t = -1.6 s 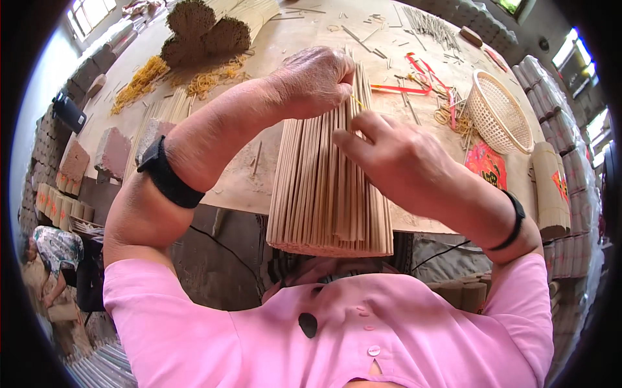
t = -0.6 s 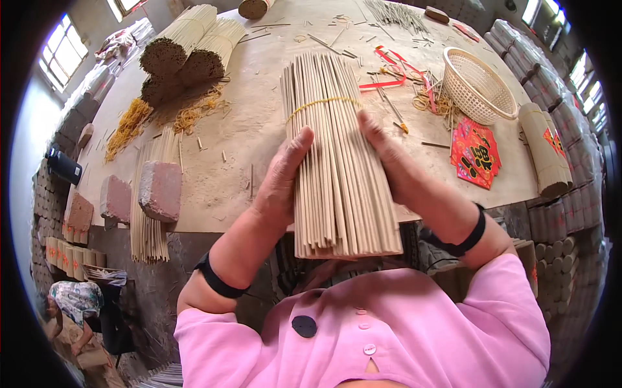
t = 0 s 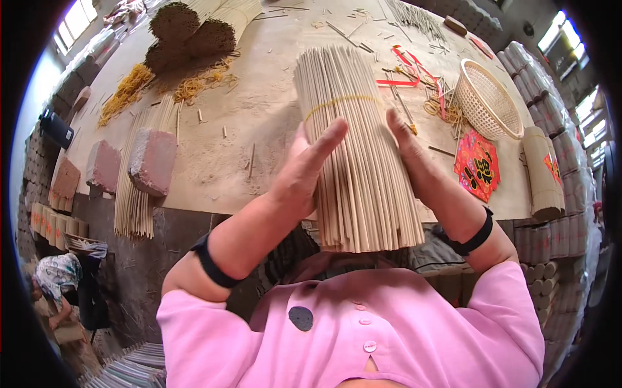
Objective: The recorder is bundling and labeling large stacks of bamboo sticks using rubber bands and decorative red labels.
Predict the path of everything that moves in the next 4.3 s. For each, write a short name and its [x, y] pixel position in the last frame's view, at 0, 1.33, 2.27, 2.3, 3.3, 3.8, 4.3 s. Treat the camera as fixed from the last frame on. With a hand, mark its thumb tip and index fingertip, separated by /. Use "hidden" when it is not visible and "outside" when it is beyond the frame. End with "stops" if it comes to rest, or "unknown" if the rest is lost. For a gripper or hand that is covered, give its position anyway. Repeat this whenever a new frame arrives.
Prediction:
large bundle of bamboo sticks: [356, 150] [341, 176] [469, 71] [470, 71] [508, 73] [490, 36] [419, 82]
yellow rubber band: [342, 98] [333, 118] hidden hidden hidden hidden [400, 168]
left hand: [335, 119]/[350, 121] [284, 137]/[315, 142] [478, 178]/[359, 37] [476, 174]/[358, 41] [489, 159]/outside [459, 131]/outside [408, 177]/[332, 57]
right hand: [400, 105]/[366, 117] [395, 107]/[349, 125] [519, 67]/[448, 25] [514, 74]/[446, 25] [533, 49]/[454, 14] [555, 65]/[455, 5] [445, 175]/[428, 72]

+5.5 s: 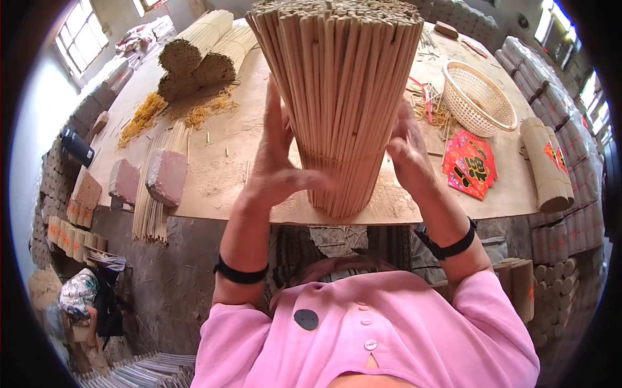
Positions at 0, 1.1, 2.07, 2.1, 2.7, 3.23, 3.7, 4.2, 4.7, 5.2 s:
large bundle of bamboo sticks: [338, 107] [347, 92] [359, 77] [360, 76] [337, 89] [347, 69] [342, 95] stops
yellow rubber band: [340, 162] hidden hidden hidden hidden hidden [336, 185] stops
yellow rubber band: hidden hidden hidden hidden hidden hidden hidden hidden [416, 112] [371, 229]
left hand: [343, 178]/[278, 79] [371, 156]/[267, 79] [348, 161]/[297, 34] [350, 162]/[304, 37] [327, 142]/[324, 53] [348, 155]/[308, 68] [310, 159]/[265, 120] [291, 191]/[269, 165] [300, 219]/[281, 188] [369, 234]/[373, 210]
right hand: [401, 144]/[384, 81] [421, 93]/[372, 67] [415, 139]/[409, 43] [403, 143]/[409, 47] [385, 150]/[397, 48] [402, 138]/[409, 47] [431, 136]/[437, 113] [415, 101]/[417, 100] [417, 111]/[415, 107] [383, 221]/[384, 216]

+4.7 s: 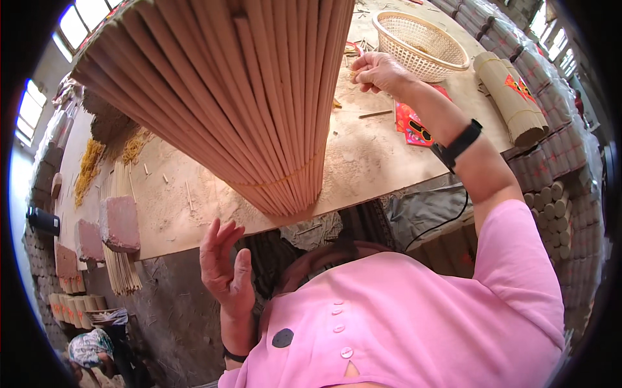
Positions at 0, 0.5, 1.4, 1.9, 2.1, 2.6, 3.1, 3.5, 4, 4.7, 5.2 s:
yellow rubber band: [354, 76] [328, 238] [180, 292] hidden [121, 328] [306, 287] [335, 296] outside outside hidden [178, 30]
left hand: [244, 249]/[214, 220] [329, 241]/[325, 214] outside/[54, 286] unknown
right hand: [354, 74]/[352, 70] [340, 226]/[339, 220] [370, 252]/[370, 246] [380, 89]/[377, 86] [377, 74]/[373, 71] [327, 273]/[320, 274] [328, 299]/[325, 292] [439, 314]/[435, 291] outside unknown

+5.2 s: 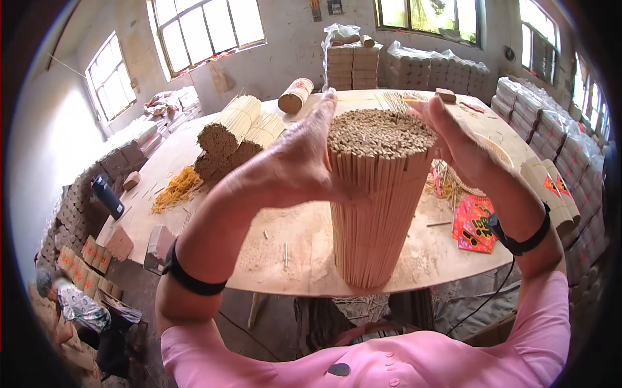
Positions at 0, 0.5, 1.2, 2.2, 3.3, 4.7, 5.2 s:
large bundle of bamboo sticks: [377, 199] [377, 199] [368, 202] [375, 176] [389, 197] [377, 200] [380, 189]
yellow rubber band: [389, 186] [353, 200] [369, 176] [375, 183] [388, 181] [372, 221] [374, 192]
left hand: [359, 207]/[332, 97] [341, 99]/[339, 116] [351, 256]/[340, 209] [346, 239]/[334, 160] [369, 259]/[328, 171] [356, 255]/[342, 170] [380, 239]/[356, 179]
right hand: [425, 101]/[404, 102] [409, 76]/[390, 114] [374, 255]/[394, 214] [389, 230]/[397, 166] [407, 233]/[403, 199] [390, 253]/[402, 181] [397, 237]/[402, 174]

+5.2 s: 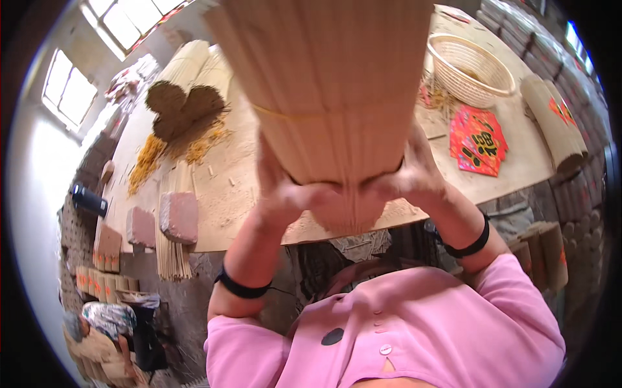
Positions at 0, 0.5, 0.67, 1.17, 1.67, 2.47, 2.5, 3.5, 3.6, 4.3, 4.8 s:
large bundle of bamboo sticks: [335, 112] [322, 106] [333, 129] stops
yellow rubber band: [321, 118] [364, 123] [298, 185] stops
yellow rubber band: hidden hidden hidden hidden [361, 254] [352, 249] [347, 250] [398, 282] [375, 271] [358, 354] [316, 226]
left hand: [340, 195]/[296, 103] [337, 205]/[275, 128] [303, 194]/[261, 152] [310, 233]/[277, 200] [358, 262]/[357, 248] [330, 261]/[346, 243] [321, 258]/[335, 234] [369, 293]/[383, 277] [357, 267]/[357, 246] [355, 346]/[361, 341] [259, 262]/[126, 34]
right hand: [367, 191]/[369, 84] [385, 182]/[383, 105] [418, 120]/[421, 95] [403, 116]/[403, 116] [377, 251]/[377, 236] [377, 248]/[375, 244] [382, 245]/[379, 241] [415, 297]/[410, 288] [397, 312]/[393, 308] outside/[341, 374] [495, 140]/outside

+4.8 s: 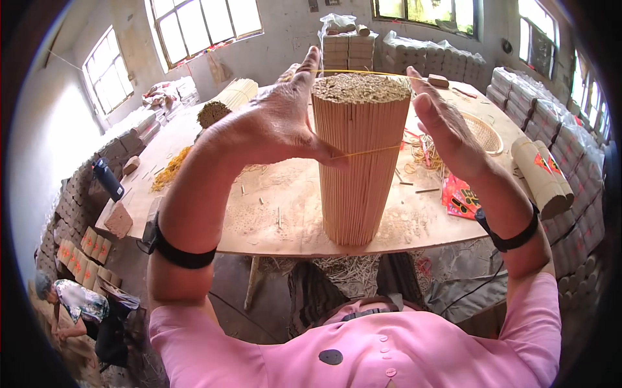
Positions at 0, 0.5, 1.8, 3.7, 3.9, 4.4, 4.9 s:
large bundle of bamboo sticks: [358, 160] [358, 160] [359, 133] [375, 188] [372, 183] [372, 178] [366, 188]
yellow rubber band: [354, 219] [354, 219] [353, 209] [374, 135] [372, 131] [374, 128] [361, 134]
yellow rubber band: [360, 142] [360, 142] [362, 131] [379, 206] [375, 206] [373, 206] [365, 214]
yellow rubber band: [367, 151] [348, 65] hidden [376, 159] [373, 156] [373, 155] [364, 160]
left hand: [340, 161]/[309, 53] [318, 73]/[314, 71] [360, 133]/[304, 62] [353, 179]/[333, 172] [343, 179]/[333, 176] [337, 178]/[322, 173] [329, 195]/[317, 180]
right hand: [416, 101]/[414, 73] [402, 46]/[379, 68] [377, 128]/[387, 79] [440, 174]/[422, 159] [492, 206]/[473, 186] [435, 158]/[438, 148] [461, 193]/[466, 187]

